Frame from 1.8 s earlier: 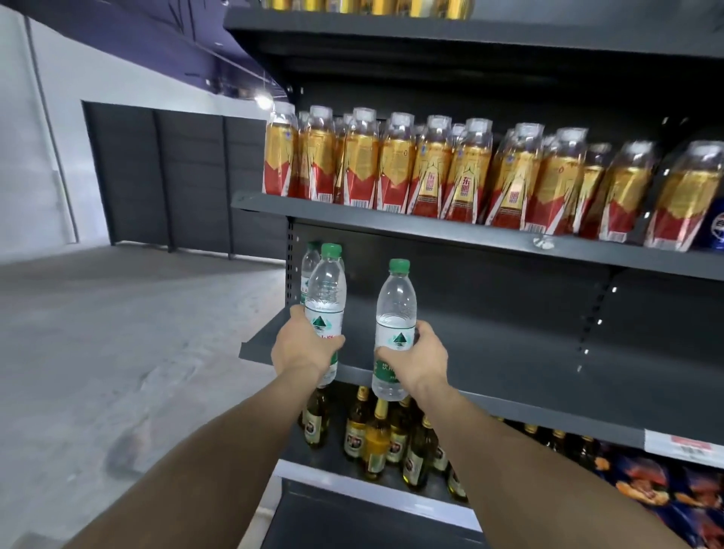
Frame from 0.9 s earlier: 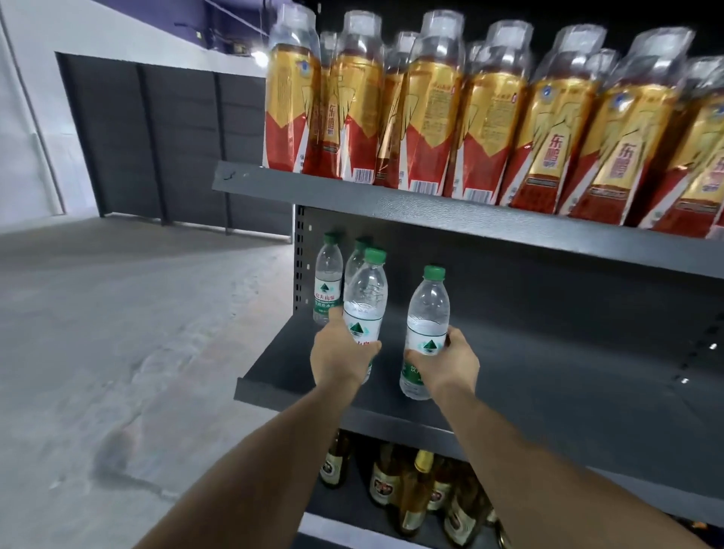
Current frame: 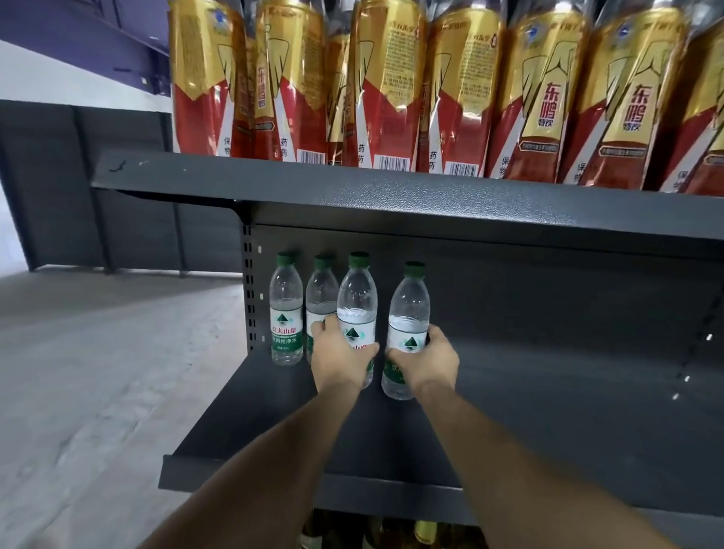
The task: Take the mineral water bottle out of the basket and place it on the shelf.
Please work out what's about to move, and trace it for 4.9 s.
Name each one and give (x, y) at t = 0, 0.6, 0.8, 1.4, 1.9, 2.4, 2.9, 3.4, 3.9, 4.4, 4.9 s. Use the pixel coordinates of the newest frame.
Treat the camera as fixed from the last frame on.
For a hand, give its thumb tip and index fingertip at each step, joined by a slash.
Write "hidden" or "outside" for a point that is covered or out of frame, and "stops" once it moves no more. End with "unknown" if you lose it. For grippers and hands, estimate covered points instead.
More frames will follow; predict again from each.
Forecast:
clear water bottle with green cap: (406, 331) (400, 328) (397, 326) (389, 320) (389, 320) (389, 320) (385, 321) (385, 321) (385, 321) (385, 321) hidden
left hand: (377, 345)/(347, 324) (378, 343)/(347, 320) (372, 341)/(339, 322) (366, 336)/(342, 324) (359, 349)/(339, 331) (346, 351)/(330, 345) (312, 366)/(314, 365) (347, 398)/(350, 395) outside outside outside
right hand: (389, 349)/(411, 329) (384, 344)/(404, 333) (380, 343)/(400, 333) (369, 337)/(394, 321) (371, 353)/(394, 331) (372, 348)/(403, 337) (346, 341)/(347, 343) (407, 396)/(410, 400) outside outside outside

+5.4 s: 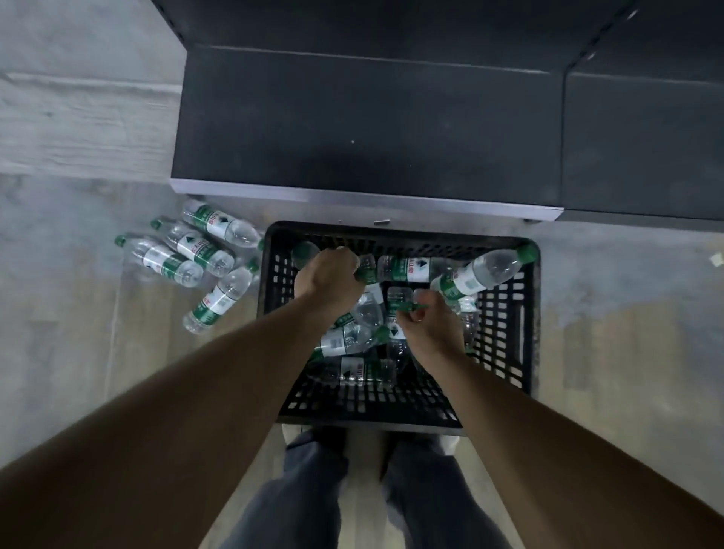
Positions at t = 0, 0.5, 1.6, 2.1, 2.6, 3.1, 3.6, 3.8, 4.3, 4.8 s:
clear water bottle with green cap: (360, 275) (340, 271) (376, 296) (345, 304) (350, 292) (348, 304) (343, 299) (339, 288) (260, 226) hidden
clear water bottle with green cap: (370, 308) (360, 295) (397, 334) (422, 310) (424, 312) (425, 314) (421, 322) (432, 320) hidden hidden
left hand: (354, 278)/(354, 273) (344, 288)/(326, 268) (366, 311)/(377, 271) (342, 340)/(360, 327) (354, 294)/(341, 294) (363, 295)/(339, 298) (358, 320)/(321, 290) (357, 319)/(310, 268) (401, 356)/(201, 240) unknown
right hand: (399, 308)/(415, 298) (349, 309)/(373, 292) (401, 334)/(418, 345) (422, 313)/(461, 288) (415, 301)/(445, 322) (400, 306)/(429, 323) (392, 336)/(422, 333) (396, 344)/(430, 335) (590, 370)/(697, 267) unknown

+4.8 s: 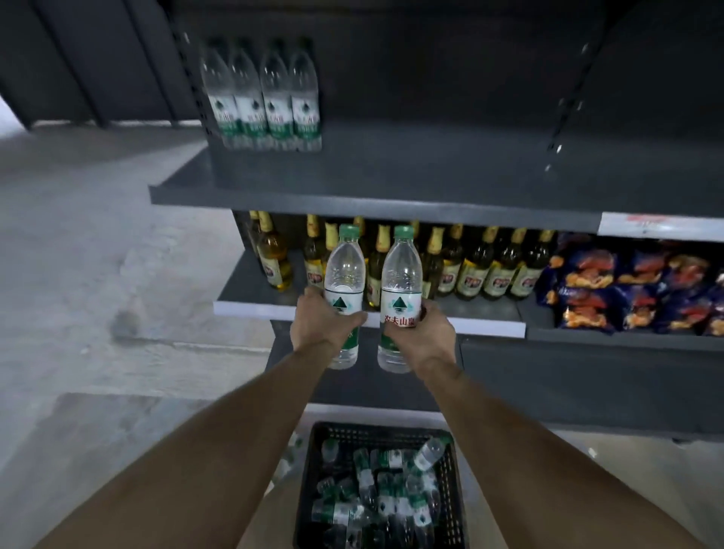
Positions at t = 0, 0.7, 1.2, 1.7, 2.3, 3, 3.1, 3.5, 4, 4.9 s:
clear water bottle with green cap: (344, 297) (308, 154) (311, 118) (333, 122) stops
clear water bottle with green cap: (400, 299) (380, 155) (359, 128) (375, 127) (376, 132) (376, 127) (375, 126) (372, 120) stops
left hand: (368, 314)/(331, 299) (335, 161)/(285, 142) (316, 116)/(291, 106) (339, 116)/(314, 111) (346, 124)/(318, 114) (348, 118)/(316, 112) (346, 118)/(316, 113) (341, 124)/(319, 117) (340, 125)/(321, 118) (337, 132)/(324, 123)
right hand: (383, 323)/(407, 306) (358, 176)/(395, 149) (329, 136)/(359, 120) (351, 133)/(375, 121) (358, 137)/(379, 125) (355, 130)/(375, 119) (355, 129)/(376, 117) (352, 128)/(369, 119) (349, 131)/(367, 115) (346, 136)/(379, 123)

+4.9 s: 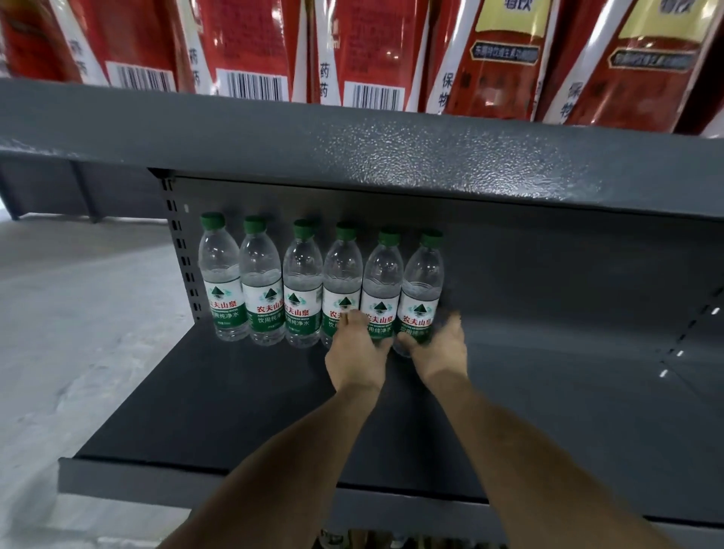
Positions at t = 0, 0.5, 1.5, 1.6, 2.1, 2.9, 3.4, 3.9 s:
left hand: (388, 335)/(367, 320) (414, 399)/(398, 387) outside outside outside outside outside outside
right hand: (399, 338)/(444, 318) (440, 401)/(467, 389) outside outside outside outside outside outside

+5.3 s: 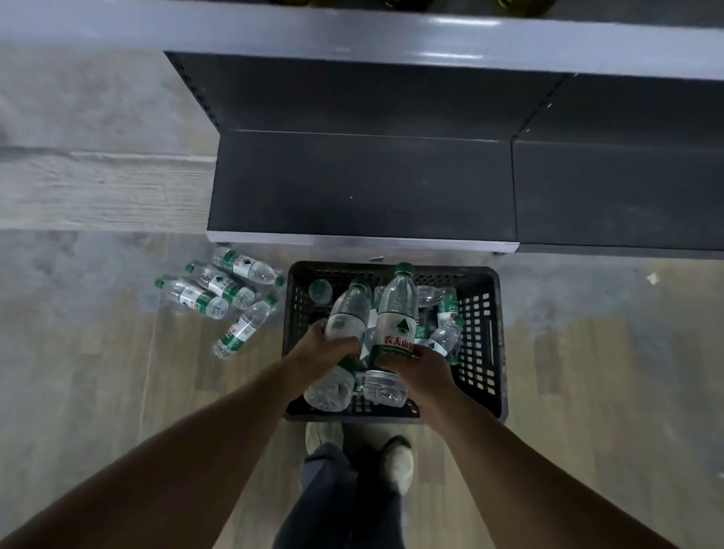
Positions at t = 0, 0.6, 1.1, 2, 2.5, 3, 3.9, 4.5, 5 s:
clear water bottle with green cap: (342, 345) (352, 341) (368, 317) hidden hidden hidden hidden hidden hidden
clear water bottle with green cap: (393, 336) (417, 332) (454, 295) hidden hidden hidden hidden hidden hidden
left hand: (358, 346)/(351, 338) (377, 350)/(367, 352) (390, 333)/(375, 320) (470, 206)/outside unknown
right hand: (373, 362)/(383, 357) (392, 361)/(407, 349) (422, 340)/(440, 316) (556, 174)/(680, 67) unknown

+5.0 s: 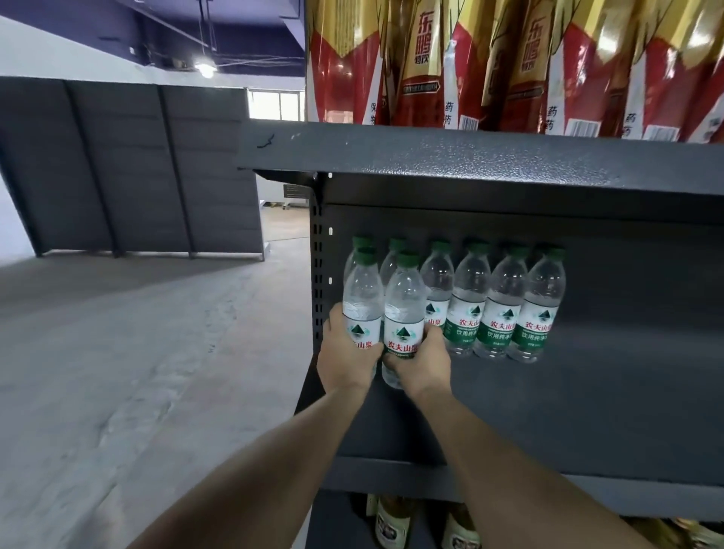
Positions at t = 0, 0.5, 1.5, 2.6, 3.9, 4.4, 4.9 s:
left hand: (386, 342)/(353, 306) (384, 345)/(351, 304) (391, 483)/(379, 445) outside outside outside outside
right hand: (386, 358)/(411, 329) (384, 348)/(407, 321) (465, 495)/(483, 459) outside outside outside outside

